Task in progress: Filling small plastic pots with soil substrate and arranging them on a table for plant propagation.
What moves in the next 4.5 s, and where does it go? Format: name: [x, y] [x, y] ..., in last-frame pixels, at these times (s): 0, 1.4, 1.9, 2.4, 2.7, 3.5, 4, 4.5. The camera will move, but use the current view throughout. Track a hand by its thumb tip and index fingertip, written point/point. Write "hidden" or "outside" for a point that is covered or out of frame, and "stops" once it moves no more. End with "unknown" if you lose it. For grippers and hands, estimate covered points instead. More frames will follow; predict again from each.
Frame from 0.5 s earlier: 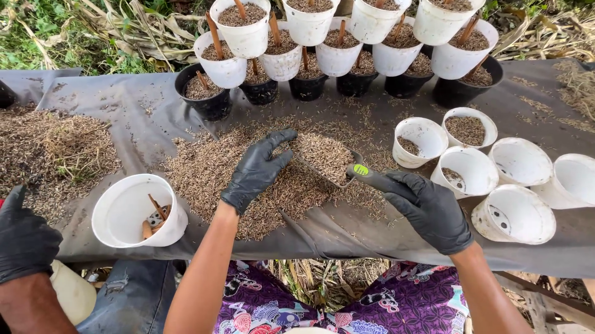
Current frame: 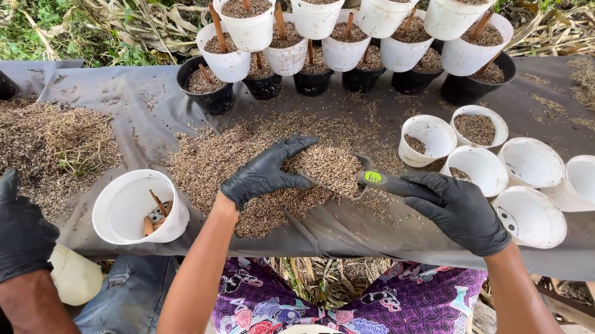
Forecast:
left hand: [314, 183]/[320, 137] [294, 167]/[291, 153] [294, 166]/[293, 153] [290, 167]/[291, 153] [278, 160]/[276, 141] [308, 169]/[302, 140] [279, 168]/[284, 139] [282, 182]/[289, 160]

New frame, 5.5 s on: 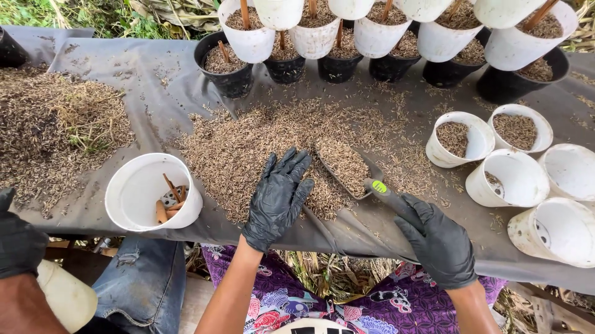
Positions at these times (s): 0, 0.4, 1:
right hand: [399, 222]/[408, 195] [398, 221]/[406, 193] [423, 219]/[429, 199]

